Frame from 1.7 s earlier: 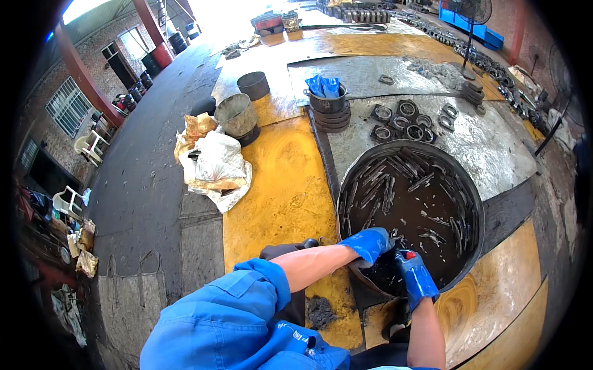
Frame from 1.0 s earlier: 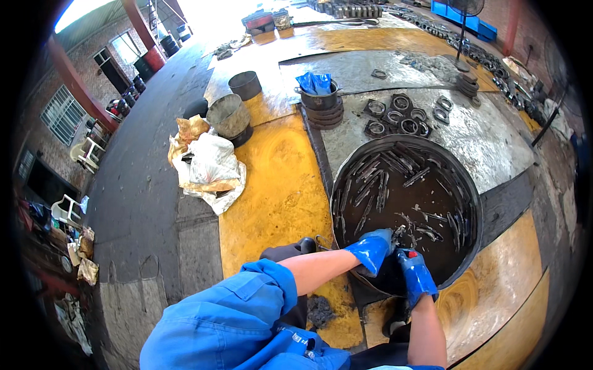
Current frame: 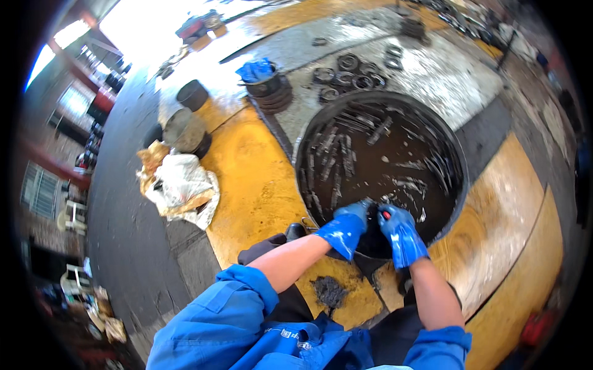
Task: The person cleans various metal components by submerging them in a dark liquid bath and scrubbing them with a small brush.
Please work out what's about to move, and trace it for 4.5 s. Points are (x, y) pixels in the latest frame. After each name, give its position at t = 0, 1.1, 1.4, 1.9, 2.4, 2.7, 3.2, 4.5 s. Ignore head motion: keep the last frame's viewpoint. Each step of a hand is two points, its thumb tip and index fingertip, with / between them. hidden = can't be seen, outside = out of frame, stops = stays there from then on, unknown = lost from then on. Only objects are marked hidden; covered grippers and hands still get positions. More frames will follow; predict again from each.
small brush with red-tipped handle: (383, 215) (376, 210) (378, 205) (368, 218) (377, 214) (377, 216) (366, 233) (394, 209)
metal seal housing with round opening: (372, 210) (365, 195) (359, 194) (360, 197) (364, 204) (364, 207) (362, 208) (380, 195)
left hand: (364, 220)/(368, 203) (367, 202)/(359, 190) (360, 205)/(357, 185) (364, 210)/(359, 184) (366, 212)/(360, 203) (365, 214)/(357, 204) (356, 216)/(352, 214) (378, 207)/(372, 188)
right hand: (380, 215)/(381, 209) (376, 217)/(374, 205) (374, 209)/(373, 208) (372, 220)/(370, 214) (370, 216)/(371, 215) (368, 222)/(369, 220) (367, 233)/(365, 222) (385, 210)/(385, 206)

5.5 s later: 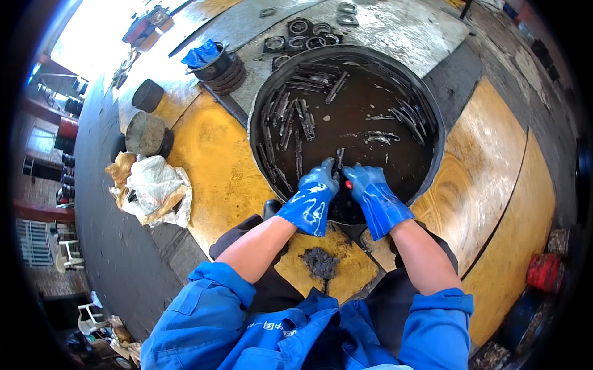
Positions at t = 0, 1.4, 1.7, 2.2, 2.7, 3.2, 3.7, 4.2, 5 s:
small brush with red-tipped handle: (347, 182) (334, 182) (334, 177) (343, 172) (335, 187) (331, 176) (356, 150) (343, 180) (355, 162)
metal seal housing with round opening: (338, 163) (328, 165) (324, 160) (328, 165) (329, 170) (312, 165) (321, 168) (316, 178) (318, 162)
left hand: (336, 174)/(328, 160) (331, 183)/(322, 157) (322, 180)/(315, 154) (325, 172)/(322, 156) (330, 191)/(332, 159) (314, 170)/(310, 152) (321, 161)/(324, 160) (316, 157)/(323, 163) (327, 166)/(318, 163)
right hand: (352, 181)/(347, 174) (338, 182)/(336, 178) (340, 180)/(335, 172) (339, 183)/(339, 185) (341, 191)/(338, 185) (334, 184)/(331, 180) (355, 148)/(353, 150) (341, 181)/(338, 180) (351, 162)/(355, 165)

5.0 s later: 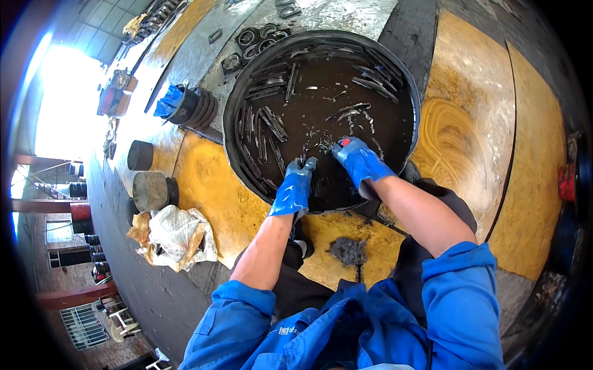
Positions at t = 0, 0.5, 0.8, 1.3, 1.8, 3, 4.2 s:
small brush with red-tipped handle: (337, 146) (332, 137) (326, 148) (337, 121) (334, 143) (338, 150) (345, 155)
metal seal housing with round opening: (304, 159) (295, 146) (291, 139) (294, 146) (291, 144) (311, 145) (326, 162)
left hand: (313, 160)/(305, 160) (291, 146)/(295, 140) (277, 135)/(279, 130) (263, 145)/(271, 141) (265, 144)/(274, 140) (311, 153)/(311, 135) (310, 177)/(319, 154)
right hand: (332, 147)/(339, 148) (331, 138)/(334, 140) (328, 149)/(324, 146) (342, 130)/(335, 122) (336, 149)/(331, 143) (336, 149)/(334, 151) (343, 166)/(347, 167)

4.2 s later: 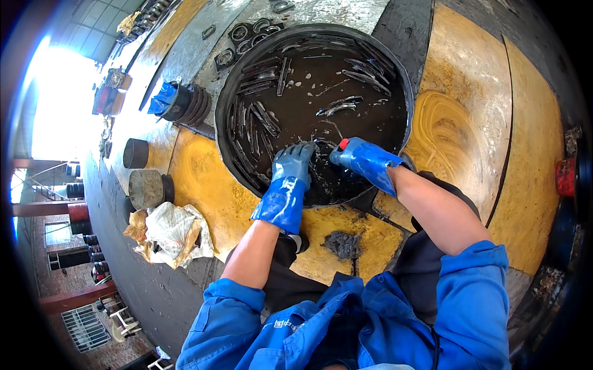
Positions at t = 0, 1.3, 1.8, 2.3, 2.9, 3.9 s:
small brush with red-tipped handle: (338, 148) (331, 178) (337, 163) (364, 150) (345, 151) (335, 165)
metal seal housing with round opening: (320, 155) (312, 165) (312, 157) (314, 152) (316, 147) (307, 153)
left hand: (303, 171)/(313, 148) (306, 156)/(306, 155) (312, 149)/(304, 150) (312, 184)/(314, 155) (325, 154)/(319, 151) (311, 152)/(310, 144)
right hand: (336, 160)/(340, 160) (336, 179)/(331, 173) (341, 168)/(332, 159) (355, 132)/(346, 136) (337, 161)/(334, 158) (332, 166)/(329, 161)

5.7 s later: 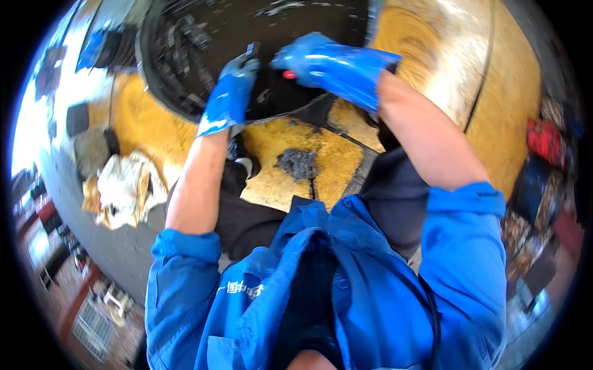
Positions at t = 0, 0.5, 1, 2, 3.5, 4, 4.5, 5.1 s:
small brush with red-tipped handle: (287, 73) (299, 84) (291, 99) (298, 60) (295, 55) (293, 54) (292, 56) (301, 44)
metal seal housing with round opening: (251, 54) (259, 58) (258, 60) (260, 73) (268, 65) (274, 61) (259, 56) (264, 50)
left hand: (261, 61)/(261, 56) (261, 64)/(261, 62) (259, 65)/(259, 60) (250, 64)/(259, 68) (255, 56)/(257, 59) (272, 63)/(269, 64) (259, 55)/(264, 59) (274, 67)/(270, 57)
right hand: (300, 73)/(279, 65) (299, 79)/(283, 73) (299, 91)/(287, 86) (296, 44)/(288, 51) (286, 58)/(282, 59) (290, 60)/(285, 57) (283, 62)/(277, 56) (293, 48)/(288, 44)

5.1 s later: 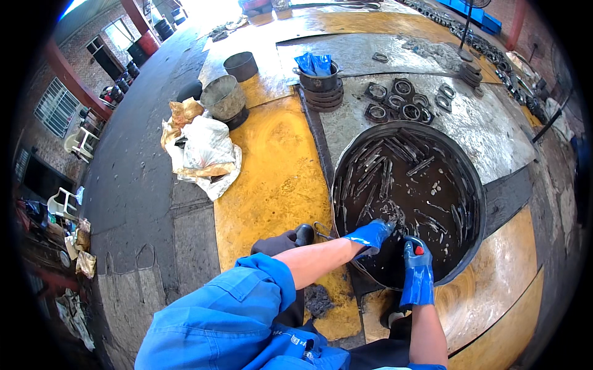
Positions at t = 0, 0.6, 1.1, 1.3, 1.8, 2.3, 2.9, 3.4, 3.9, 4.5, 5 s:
small brush with red-tipped handle: (413, 246) (402, 269) (396, 261) (393, 268) (400, 260) (402, 260) (397, 261) (384, 259) (384, 260) (414, 253) (422, 234)
metal seal housing with round opening: (393, 226) (394, 232) (393, 238) (393, 238) (398, 238) (397, 240) (404, 228) (404, 208) (410, 207) (405, 195) (403, 202)
left hand: (387, 241)/(390, 232) (381, 253)/(392, 236) (383, 244)/(389, 233) (391, 243)/(387, 235) (398, 234)/(389, 235) (397, 246)/(392, 243) (412, 222)/(411, 212) (398, 185)/(400, 192) (393, 177)/(404, 189) (390, 170)/(402, 177) (394, 182)/(397, 187)
right hand: (408, 244)/(408, 238) (402, 263)/(398, 258) (395, 264)/(397, 256) (392, 270)/(392, 264) (400, 262)/(401, 248) (394, 264)/(395, 257) (392, 263)/(393, 252) (384, 259)/(385, 255) (387, 264)/(387, 260) (406, 249)/(407, 246) (439, 226)/(431, 227)

